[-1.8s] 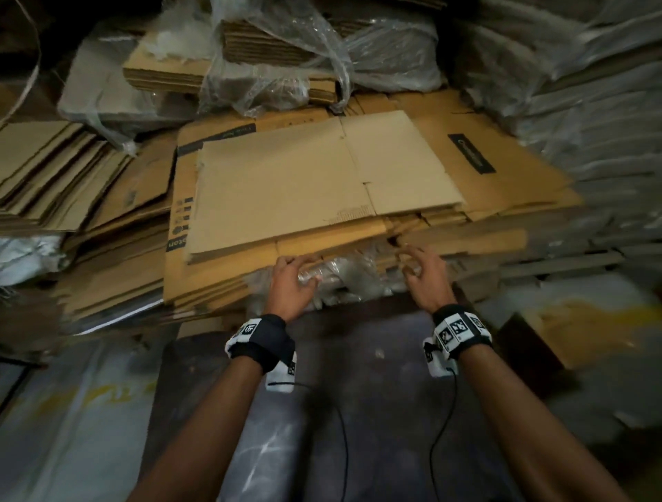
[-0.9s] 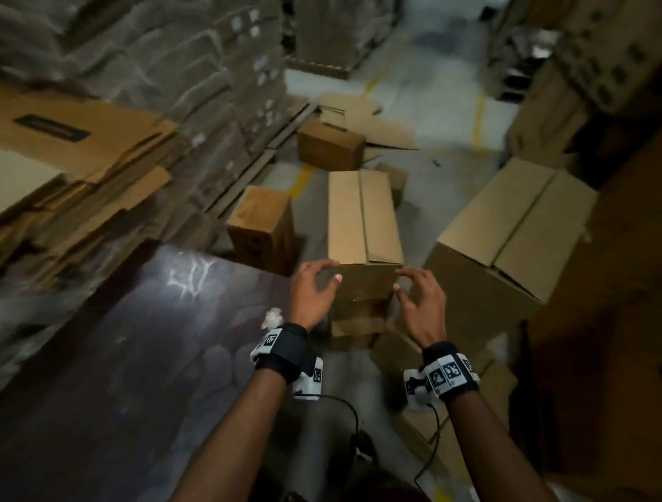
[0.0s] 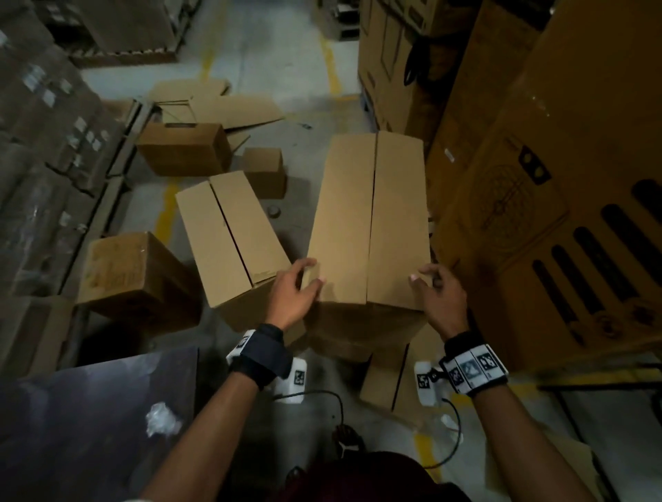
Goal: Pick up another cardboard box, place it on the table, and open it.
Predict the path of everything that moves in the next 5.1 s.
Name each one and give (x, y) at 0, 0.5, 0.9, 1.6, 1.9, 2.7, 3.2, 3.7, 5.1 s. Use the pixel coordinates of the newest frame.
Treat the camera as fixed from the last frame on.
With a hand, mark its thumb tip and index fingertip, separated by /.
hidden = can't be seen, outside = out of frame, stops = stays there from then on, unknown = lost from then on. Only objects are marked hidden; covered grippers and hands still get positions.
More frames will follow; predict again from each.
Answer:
long plain cardboard box: (369, 238) (376, 231) (363, 222) outside outside outside outside outside outside
left hand: (325, 278)/(321, 263) (343, 201)/(336, 184) (321, 202)/(312, 177) outside outside outside outside outside outside
right hand: (413, 275)/(418, 272) (408, 209)/(414, 195) (389, 196)/(393, 171) outside outside outside outside outside outside

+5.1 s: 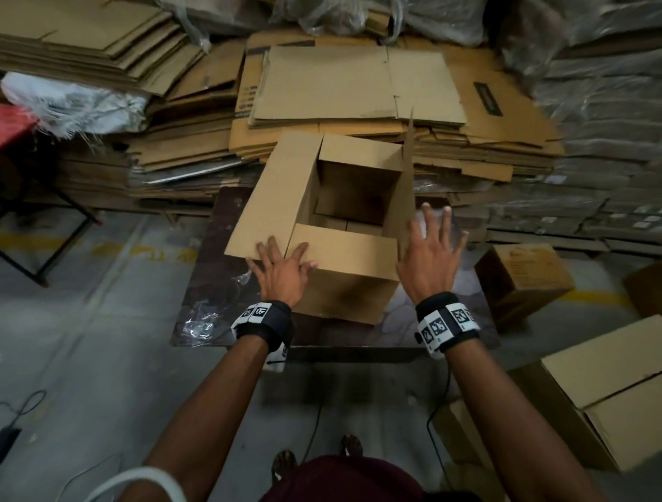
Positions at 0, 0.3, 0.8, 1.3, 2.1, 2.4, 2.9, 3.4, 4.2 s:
long plain cardboard box: (339, 223) (354, 219) (349, 221) (363, 214) (374, 205) (367, 197) (330, 195) (337, 200) (350, 207)
left hand: (312, 260)/(306, 244) (318, 274)/(327, 244) (336, 271)/(329, 245) (320, 267)/(303, 242) (338, 237)/(339, 220) (331, 225)/(328, 211) (254, 225)/(231, 214) (268, 234)/(257, 226) (374, 246)/(364, 234)
right hand: (411, 260)/(411, 225) (420, 276)/(420, 258) (412, 282)/(398, 259) (349, 285)/(364, 266) (351, 253)/(357, 244) (340, 250)/(349, 242) (305, 241)/(321, 237) (300, 243)/(313, 237) (413, 235)/(415, 223)

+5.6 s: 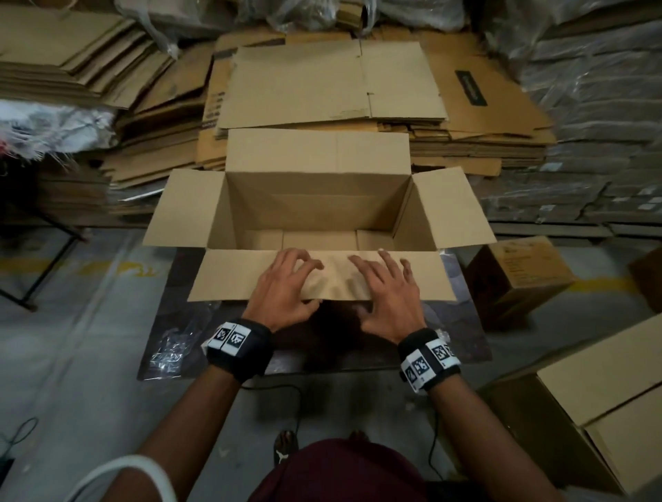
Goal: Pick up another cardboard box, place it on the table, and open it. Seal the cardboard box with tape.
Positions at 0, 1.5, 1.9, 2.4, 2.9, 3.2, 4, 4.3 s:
long plain cardboard box: (321, 219) (320, 221) (322, 218) (320, 242) (324, 239) (322, 231) (340, 251) (341, 251)
strip of clear packing tape: hidden hidden hidden hidden (362, 273) (349, 252) (347, 223) (347, 220)
left hand: (317, 301)/(320, 264) (256, 277)/(212, 260) (248, 235)/(196, 201) (252, 243)/(218, 235) (258, 264)/(225, 255) (261, 246)/(212, 234) (265, 244)/(248, 227) (259, 263)/(253, 243)
right hand: (359, 309)/(355, 256) (391, 269)/(425, 252) (383, 230)/(418, 201) (385, 244)/(423, 220) (396, 237)/(443, 228) (394, 221)/(451, 183) (380, 209)/(384, 180) (363, 222)/(373, 211)

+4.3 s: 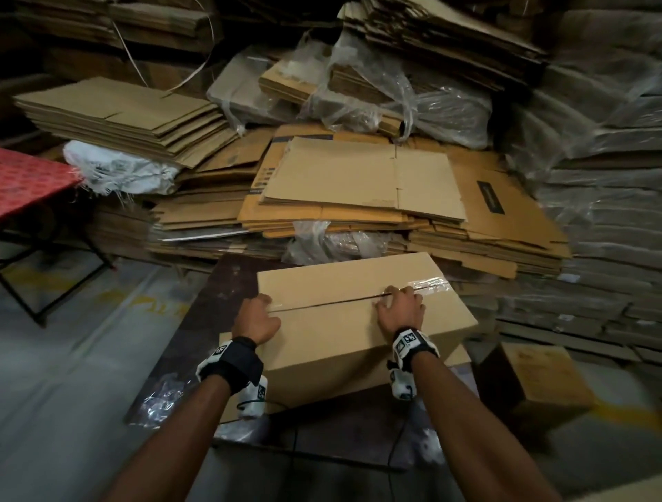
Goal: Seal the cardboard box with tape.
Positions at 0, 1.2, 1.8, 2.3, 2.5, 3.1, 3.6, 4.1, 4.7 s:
long plain cardboard box: (352, 326) (351, 299) (350, 303) (349, 300) (349, 300) (349, 301) (348, 302) (348, 304) (343, 306)
strip of clear packing tape: (362, 297) (355, 278) (353, 280) (350, 279) (351, 279) (351, 281) (357, 276) (357, 277) (368, 266)
left hand: (274, 323)/(272, 303) (294, 328)/(289, 319) (289, 334)/(286, 327) (288, 328)/(288, 336) (287, 328)/(285, 336) (282, 321)/(278, 331) (292, 312)/(297, 315) (288, 325)/(285, 303) (305, 333)/(283, 298)
right hand: (377, 302)/(387, 293) (343, 319)/(375, 296) (311, 317)/(319, 306) (314, 313)/(319, 304) (315, 313)/(320, 303) (309, 317)/(317, 303) (297, 320)/(293, 305) (309, 316)/(304, 311) (332, 274)/(337, 272)

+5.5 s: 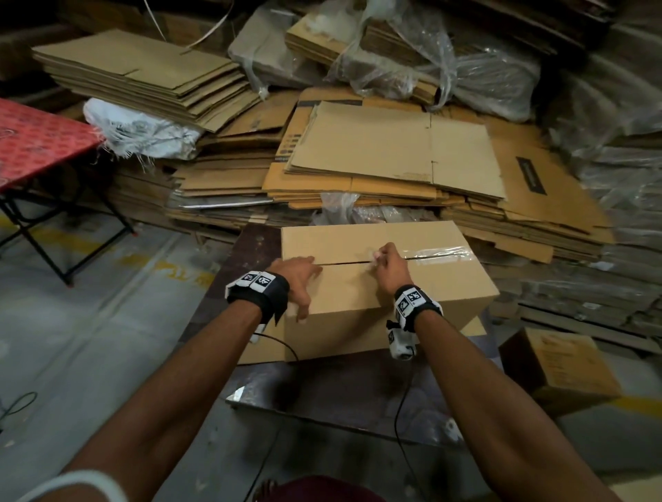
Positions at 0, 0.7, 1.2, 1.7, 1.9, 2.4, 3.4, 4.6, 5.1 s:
long plain cardboard box: (378, 288) (373, 283) (360, 275) (356, 275) (359, 273) (351, 265) (346, 263) (333, 257) (329, 257)
strip of clear packing tape: (414, 256) (421, 259) (415, 258) (424, 259) (419, 256) (434, 250) (447, 266) (426, 299) (425, 317)
left hand: (305, 319)/(316, 265) (333, 314)/(344, 280) (325, 293)/(334, 261) (373, 283)/(375, 265) (390, 301)/(384, 256) (352, 295)/(374, 257) (397, 305)/(415, 270) (400, 312)/(406, 286) (397, 314)/(406, 286)
right hand: (380, 258)/(379, 256) (390, 277)/(385, 271) (388, 255)/(393, 252) (402, 262)/(402, 255) (407, 266)/(416, 245) (428, 250)/(432, 250) (448, 267)/(443, 263) (423, 310)/(431, 288) (420, 317)/(434, 313)

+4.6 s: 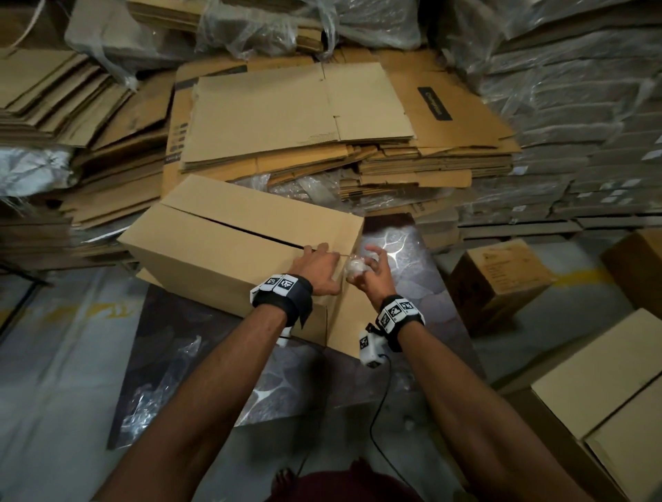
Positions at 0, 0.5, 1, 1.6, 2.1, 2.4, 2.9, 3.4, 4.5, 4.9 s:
long plain cardboard box: (248, 257) (244, 258) (242, 258) (241, 255) (235, 258) (234, 261) (237, 269) (245, 286) (255, 280) (257, 282)
strip of clear packing tape: (358, 266) (363, 283) (350, 287) (386, 312) (430, 357) (431, 366) (427, 358) hidden hidden hidden
left hand: (334, 289)/(335, 260) (332, 293)/(334, 260) (340, 292)/(334, 260) (334, 294)/(335, 264) (337, 294)/(333, 267) (338, 297)/(333, 267) (330, 308)/(331, 274) (280, 338)/(309, 302) (267, 319)/(269, 295) (270, 313)/(274, 292)
right hand: (358, 278)/(360, 253) (358, 285)/(370, 277) (354, 284)/(344, 281) (379, 316)/(377, 314) (436, 370)/(434, 351) (436, 371)/(440, 363) (430, 360)/(431, 358) (352, 311)/(361, 299) (315, 283)/(336, 258) (311, 283)/(336, 259)

